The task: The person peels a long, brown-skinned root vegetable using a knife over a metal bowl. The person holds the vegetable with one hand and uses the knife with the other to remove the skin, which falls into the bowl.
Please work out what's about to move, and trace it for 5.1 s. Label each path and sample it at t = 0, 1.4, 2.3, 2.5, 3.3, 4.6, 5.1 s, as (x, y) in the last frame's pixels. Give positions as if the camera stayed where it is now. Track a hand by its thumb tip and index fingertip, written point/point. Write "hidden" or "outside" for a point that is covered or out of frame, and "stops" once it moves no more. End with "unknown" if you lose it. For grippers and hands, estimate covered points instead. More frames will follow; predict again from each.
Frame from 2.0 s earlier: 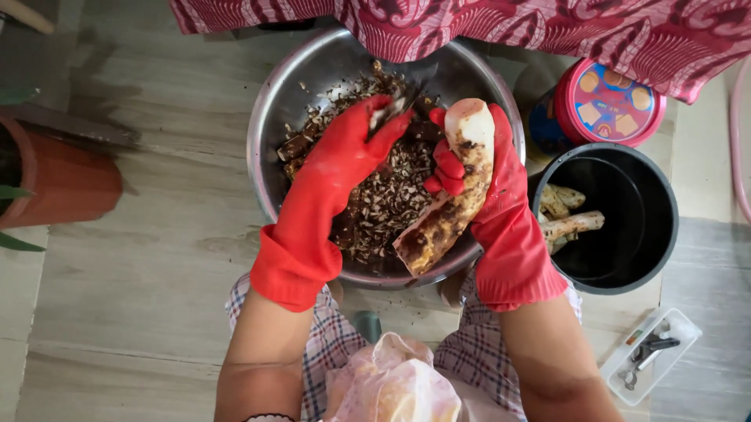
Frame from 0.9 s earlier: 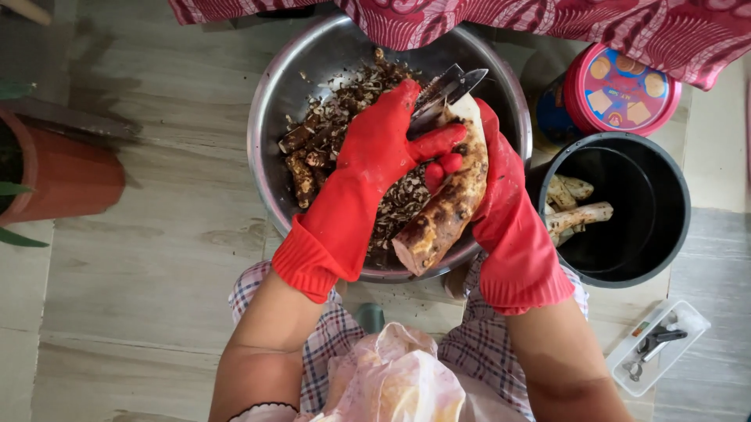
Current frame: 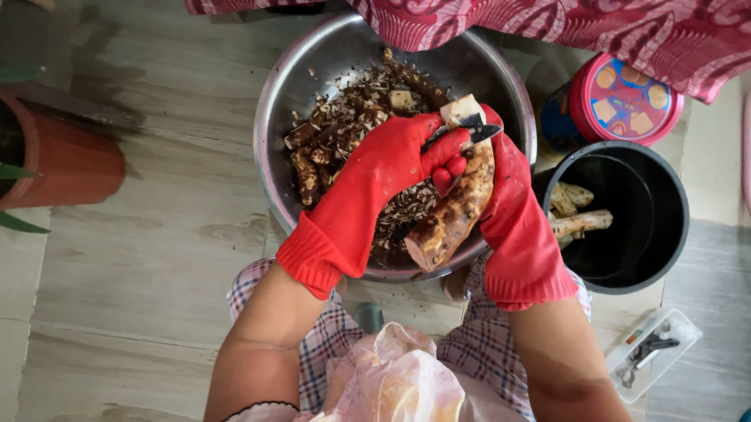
long brown-skinned root vegetable: (469, 188) (450, 133) (458, 128) (457, 130) (448, 127) (460, 131) (455, 126)
metal peeler knife: (465, 131) (417, 55) (452, 113) (426, 60) (438, 74) (461, 133) (435, 70)
left hand: (473, 128)/(451, 158) (415, 78)/(403, 93) (464, 117)/(440, 132) (419, 79)/(404, 82) (423, 87)/(417, 109) (455, 126)/(435, 152) (428, 90)/(411, 95)
right hand: (501, 117)/(464, 135) (475, 112)/(419, 149) (471, 106)/(478, 105) (487, 107)/(473, 114) (478, 108)/(444, 116) (474, 133)/(476, 120) (484, 109)/(443, 129)

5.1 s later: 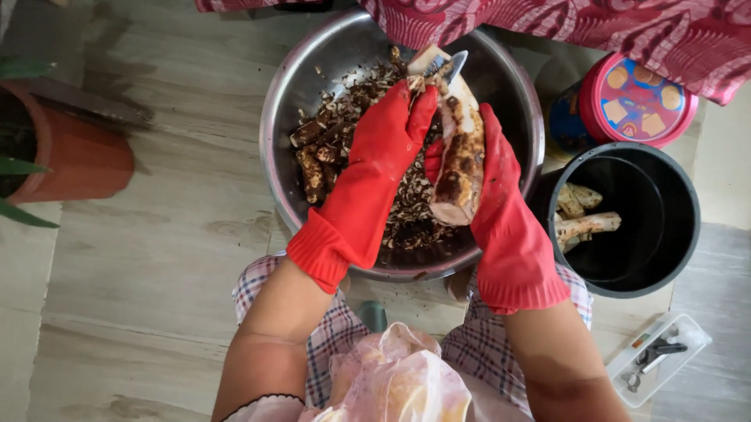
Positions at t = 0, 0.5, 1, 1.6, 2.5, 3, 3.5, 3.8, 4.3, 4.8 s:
long brown-skinned root vegetable: (461, 129) (468, 134) (466, 134) (475, 125) (465, 130) (469, 132) (458, 124) (459, 123) (452, 117) (473, 81)
metal peeler knife: (441, 73) (458, 118) (460, 108) (447, 94) (446, 82) (459, 120) (444, 99) (444, 97) (462, 128) hidden
left hand: (434, 92)/(417, 97) (452, 124)/(435, 146) (445, 102)/(444, 138) (437, 111)/(423, 121) (434, 109)/(418, 111) (444, 132)/(436, 144) (442, 118)/(434, 129) (446, 124)/(430, 110) (452, 148)/(444, 139) (375, 146)/(367, 121)
right hand: (491, 112)/(449, 131) (500, 106)/(457, 142) (472, 118)/(488, 115) (506, 96)/(451, 136) (492, 110)/(450, 141) (464, 140)/(475, 113) (476, 109)/(447, 132) (500, 119)/(467, 117) (473, 118)/(463, 118) (497, 92)/(465, 83)

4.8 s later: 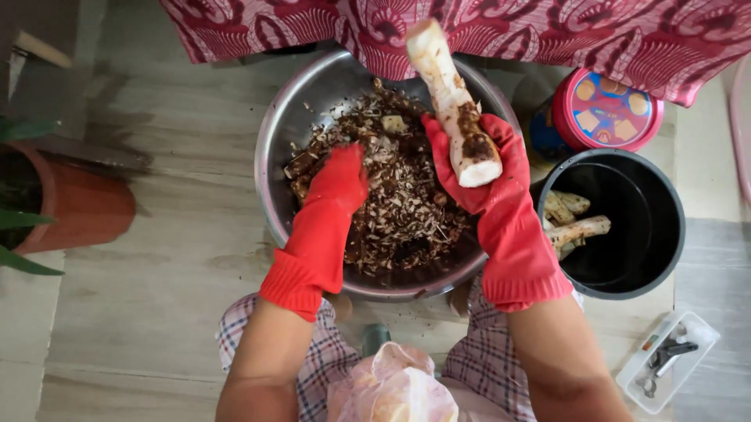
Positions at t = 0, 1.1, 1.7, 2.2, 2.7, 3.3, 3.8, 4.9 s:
long brown-skinned root vegetable: (452, 105) (425, 113) (440, 110) (465, 109) (452, 114) (470, 114) (477, 113) (464, 110)
metal peeler knife: hidden (442, 120) (438, 105) (484, 174) (456, 104) (469, 115) (480, 145) (479, 129)
left hand: (368, 171)/(359, 148) (418, 128)/(417, 152) (417, 119)/(419, 139) (461, 181)/(452, 190) (436, 119)/(423, 125) (448, 124)/(433, 124) (453, 155)/(443, 159) (486, 175)/(441, 142)
right hand: (475, 114)/(445, 108) (460, 126)/(446, 119) (470, 121)/(446, 120) (492, 120)/(473, 108) (482, 121)/(462, 118) (494, 114)/(474, 117) (503, 116)/(466, 103) (493, 130)/(481, 132)

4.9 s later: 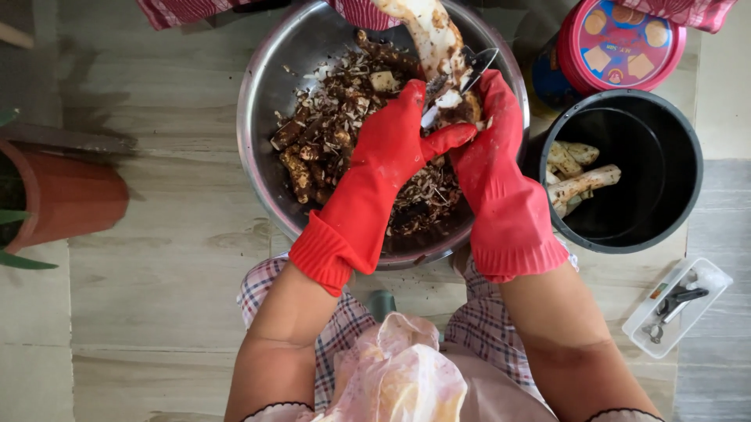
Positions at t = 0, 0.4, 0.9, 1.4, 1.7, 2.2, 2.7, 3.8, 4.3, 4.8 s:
long brown-skinned root vegetable: (444, 56) (442, 53) (438, 57) (451, 59) (455, 58) (435, 51) (420, 59) (426, 64) (445, 55) (425, 68)
metal peeler knife: (464, 77) (466, 109) (450, 69) (463, 84) (468, 95) (438, 45) (407, 40) (427, 68) (447, 99) (422, 61)
left hand: (472, 130)/(423, 96) (472, 126)/(438, 119) (444, 97)/(417, 91) (470, 127)/(422, 102) (466, 119)/(435, 94) (415, 67)/(395, 96) (390, 58)/(394, 100) (406, 76)/(406, 123) (427, 103)/(427, 160) (401, 72)/(401, 117)
right hand: (478, 77)/(465, 80) (477, 61)/(459, 53) (466, 58)/(436, 51) (478, 67)/(439, 51) (485, 62)/(448, 48) (475, 66)/(446, 52) (453, 67)/(425, 61) (461, 71)/(438, 77) (461, 86)/(442, 102) (451, 61)/(436, 45)

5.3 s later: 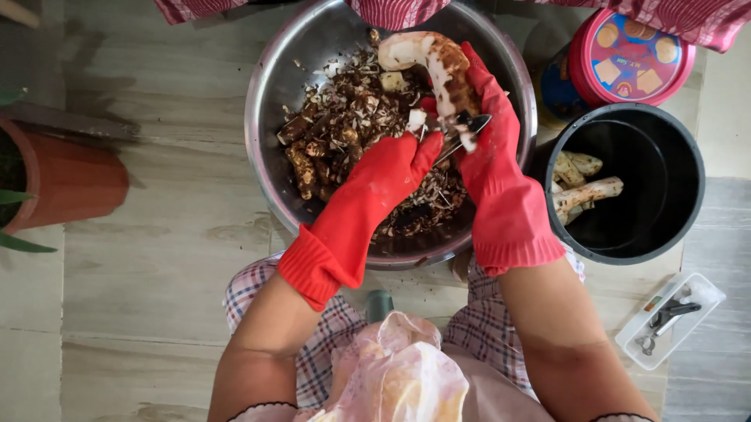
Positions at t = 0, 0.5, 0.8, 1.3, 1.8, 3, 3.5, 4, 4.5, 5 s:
long brown-skinned root vegetable: (449, 73) (456, 62) (436, 80) (465, 71) (448, 70) (462, 53) (435, 81) (454, 75) (446, 77) (447, 81)
metal peeler knife: (462, 131) (430, 77) (407, 37) (478, 139) (457, 73) (430, 66) (398, 23) (463, 132) (461, 112) (460, 115)
left hand: (434, 142)/(403, 167) (417, 92)/(416, 142) (394, 59)/(408, 99) (457, 144)/(430, 170) (437, 81)/(428, 129) (416, 77)/(419, 138) (383, 41)/(393, 85) (443, 141)/(419, 175) (436, 122)/(418, 159) (439, 123)/(418, 153)
right hand: (472, 63)/(450, 62) (478, 60)/(458, 55) (460, 80)/(440, 71) (492, 64)/(466, 70) (469, 63)/(455, 70) (495, 48)/(469, 56) (466, 80)/(433, 77) (485, 64)/(457, 74) (472, 69)/(461, 81) (469, 73)/(455, 85)

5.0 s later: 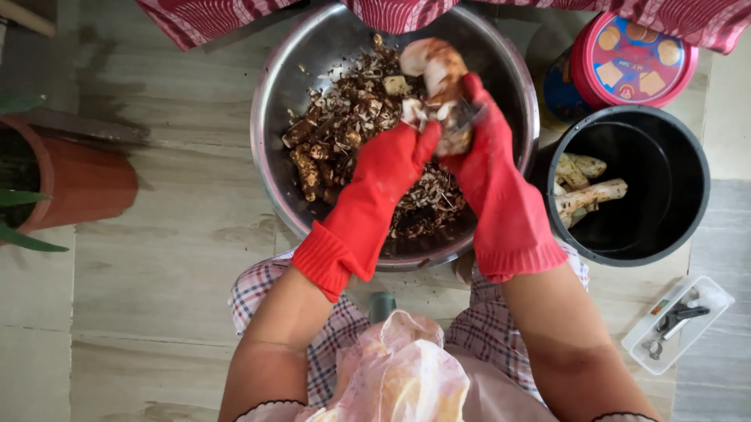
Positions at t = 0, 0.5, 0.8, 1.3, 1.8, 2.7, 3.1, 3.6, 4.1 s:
long brown-skinned root vegetable: (446, 84) (460, 78) (461, 74) (454, 78) (436, 88) (437, 80) (459, 82) (439, 84) (435, 91)
metal peeler knife: (459, 117) (461, 110) (452, 90) (470, 150) (435, 73) (416, 48) (481, 151) (452, 103) (421, 62)
left hand: (438, 125)/(418, 155) (440, 117)/(430, 157) (431, 99)/(424, 151) (447, 142)/(424, 175) (415, 85)/(417, 134) (396, 57)/(397, 105) (459, 153)/(436, 174) (442, 120)/(417, 149) (408, 76)/(414, 120)
right hand: (467, 76)/(454, 88) (487, 68)/(449, 79) (487, 61)/(455, 73) (482, 69)/(450, 79) (449, 71)/(436, 79) (463, 81)/(429, 82) (478, 62)/(434, 70) (444, 80)/(438, 87) (456, 78)/(431, 89)

